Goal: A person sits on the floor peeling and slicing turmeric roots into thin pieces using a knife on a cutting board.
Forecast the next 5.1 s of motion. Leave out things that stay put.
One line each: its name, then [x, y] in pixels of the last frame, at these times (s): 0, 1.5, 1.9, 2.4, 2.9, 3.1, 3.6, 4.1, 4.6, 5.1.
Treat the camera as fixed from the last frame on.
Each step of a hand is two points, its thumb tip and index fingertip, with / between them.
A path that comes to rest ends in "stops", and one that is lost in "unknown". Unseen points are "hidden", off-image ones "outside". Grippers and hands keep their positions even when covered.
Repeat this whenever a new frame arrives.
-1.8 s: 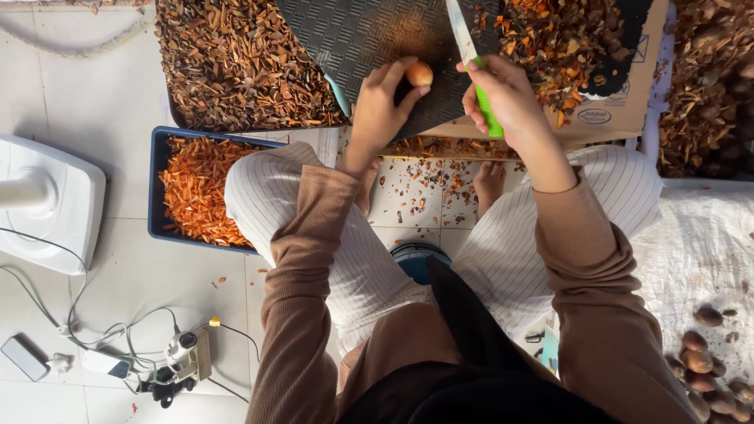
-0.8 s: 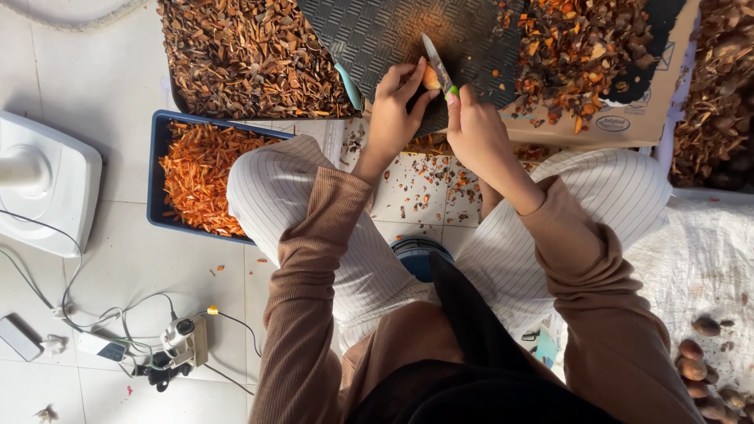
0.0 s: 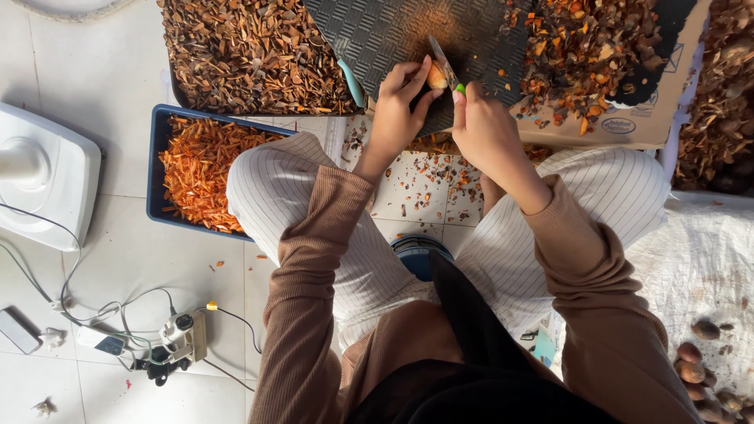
green-handled knife: [454, 80] [451, 82] [451, 80] [453, 75] [454, 70] [453, 67] [454, 65] [456, 57] [452, 78] [451, 71]
left hand: [437, 93]/[430, 59] [437, 87]/[430, 59] [438, 86]/[432, 63] [434, 81]/[430, 64] [434, 80]/[429, 65] [433, 80]/[430, 66] [433, 78]/[430, 66] [434, 78]/[429, 65] [440, 81]/[425, 64] [432, 78]/[426, 61]
right hand: [460, 97]/[468, 105] [457, 99]/[466, 108] [455, 95]/[466, 103] [458, 87]/[468, 96] [458, 83]/[466, 95] [458, 81]/[465, 97] [456, 81]/[464, 86] [460, 70]/[465, 78] [458, 95]/[464, 103] [452, 88]/[456, 93]

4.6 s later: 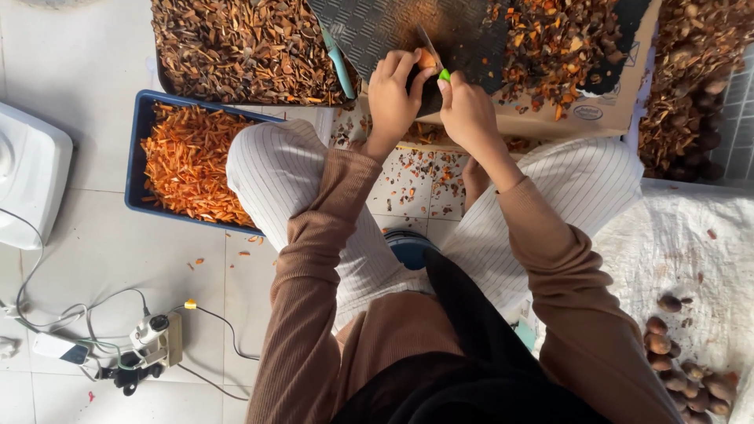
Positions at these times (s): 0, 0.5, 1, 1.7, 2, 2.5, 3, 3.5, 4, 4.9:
right hand: [446, 84]/[451, 93] [441, 78]/[443, 84] [448, 73]/[444, 98] [442, 72]/[446, 93] [444, 65]/[449, 85] [444, 70]/[449, 89] [444, 73]/[446, 85] [433, 77]/[437, 88] [442, 66]/[443, 100] [444, 76]/[443, 107]

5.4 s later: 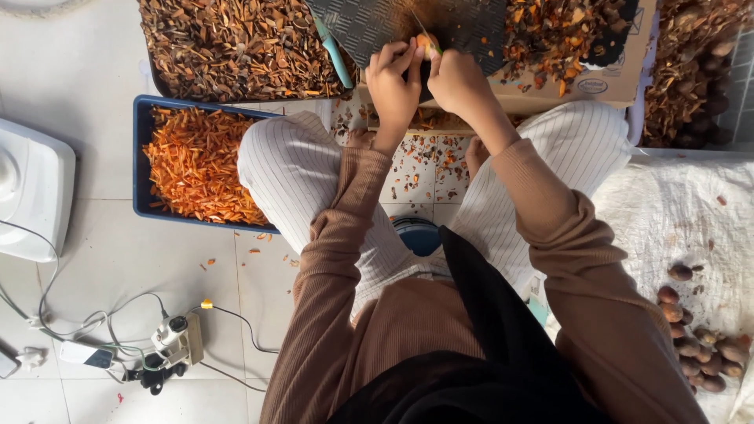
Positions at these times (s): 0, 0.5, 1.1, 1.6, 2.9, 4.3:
green-handled knife: [434, 47] [436, 57] [440, 51] [446, 56] [438, 80] [440, 71]
orange turmeric root: [426, 45] [430, 48] [430, 51] [432, 53] [433, 71] [431, 74]
left hand: [419, 51]/[416, 46] [425, 59]/[422, 54] [431, 62]/[417, 43] [436, 62]/[424, 39] [494, 14]/outside [486, 16]/outside
right hand: [435, 55]/[443, 85] [435, 68]/[441, 82] [440, 59]/[437, 89] [449, 56]/[453, 93] [441, 90]/[451, 98] [446, 75]/[456, 103]

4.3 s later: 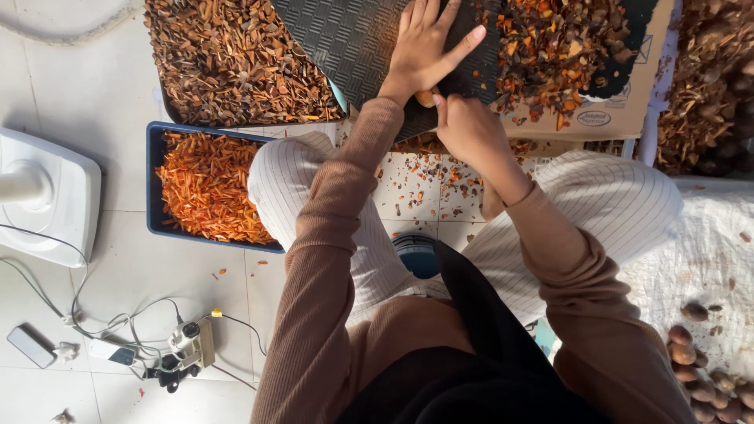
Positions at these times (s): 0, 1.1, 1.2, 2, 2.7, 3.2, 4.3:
green-handled knife: [435, 93] [487, 56] [488, 56] [454, 63] [457, 65] [466, 60] [471, 57]
orange turmeric root: [426, 95] [472, 36] [473, 36] [437, 50] [440, 51] [449, 45] [467, 50]
left hand: [479, 38]/outside outside outside [455, 67]/[454, 51] [455, 66]/[459, 51] [463, 67]/[439, 22] [473, 69]/[469, 62]
right hand: [439, 98]/[451, 125] [489, 73]/[478, 84] [490, 74]/[477, 82] [457, 86]/[458, 89] [462, 83]/[457, 101] [464, 84]/[466, 88] [475, 83]/[478, 42]

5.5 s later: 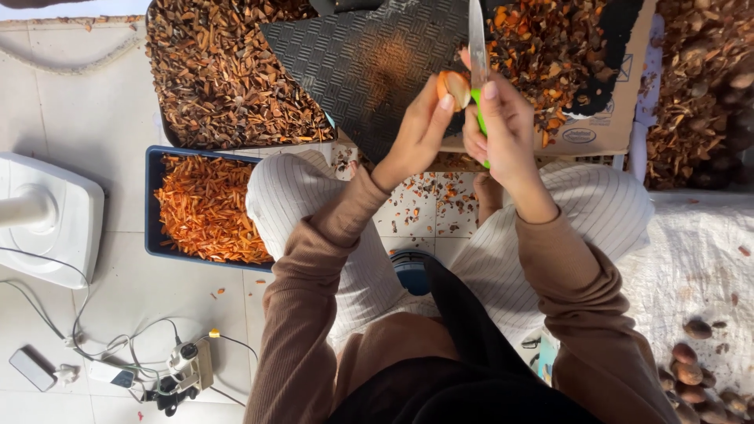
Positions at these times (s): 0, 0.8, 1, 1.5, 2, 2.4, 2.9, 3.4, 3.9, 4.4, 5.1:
green-handled knife: [479, 85] [487, 39] [451, 52] [447, 63] [462, 63] [462, 65] [457, 62] [451, 67] [454, 77] [456, 90] [461, 64]
orange turmeric root: [452, 90] [406, 65] [415, 62] [417, 69] [437, 75] [436, 73] [432, 66] [434, 65] [437, 77] [436, 87] [444, 61]
left hand: [449, 100]/[460, 92] [402, 71]/[406, 41] [420, 76]/[414, 60] [427, 75]/[428, 59] [435, 77]/[438, 63] [438, 79]/[443, 69] [436, 70]/[442, 63] [435, 70]/[444, 67] [428, 77]/[441, 77] [426, 82]/[443, 85] [427, 61]/[449, 72]
right hand: [487, 89]/[462, 68] [465, 52]/[461, 49] [425, 64]/[427, 50] [427, 68]/[424, 64] [443, 67]/[438, 67] [441, 70]/[437, 71] [434, 62]/[427, 67] [433, 70]/[433, 54] [436, 82]/[433, 71] [436, 91]/[432, 79] [431, 64]/[441, 52]

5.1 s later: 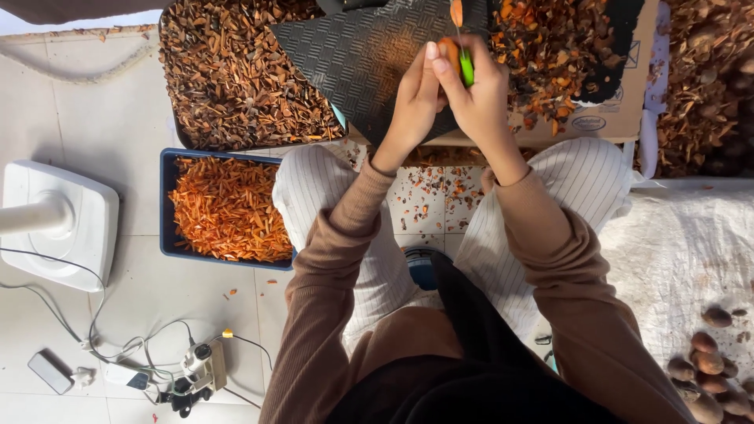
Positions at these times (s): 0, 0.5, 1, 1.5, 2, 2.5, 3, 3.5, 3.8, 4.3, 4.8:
green-handled knife: [464, 57] [457, 67] [466, 77] [491, 46] [459, 69] [481, 24] [472, 6] [455, 34] [438, 69] [447, 117] [446, 104]
orange turmeric root: [448, 54] [445, 68] [451, 77] [431, 56] [412, 76] [410, 101] [411, 110] [416, 87] [408, 94] [397, 105] [410, 104]
orange turmeric wedge: [456, 12] [456, 12] [456, 12] [456, 12] [456, 12] [456, 12] [442, 34] [430, 53] [421, 86] [419, 80] [419, 80]
pale-faced turmeric slice: hidden hidden hidden [462, 56] [452, 86] stops
left hand: [431, 55]/[453, 66] [439, 67]/[449, 81] [442, 79]/[454, 97] [415, 43]/[444, 67] [426, 78]/[413, 73] [406, 86]/[391, 81] [403, 114]/[401, 89] [422, 71]/[410, 41] [421, 97]/[420, 72] [389, 106]/[392, 93] [408, 113]/[405, 87]
right hand: [436, 58]/[445, 46] [442, 71]/[446, 59] [454, 80]/[448, 71] [475, 44]/[455, 45] [452, 76]/[461, 80] [468, 35]/[466, 36] [455, 4]/[467, 3] [438, 43]/[448, 58] [427, 84]/[430, 90] [446, 124]/[459, 142] [450, 113]/[452, 130]

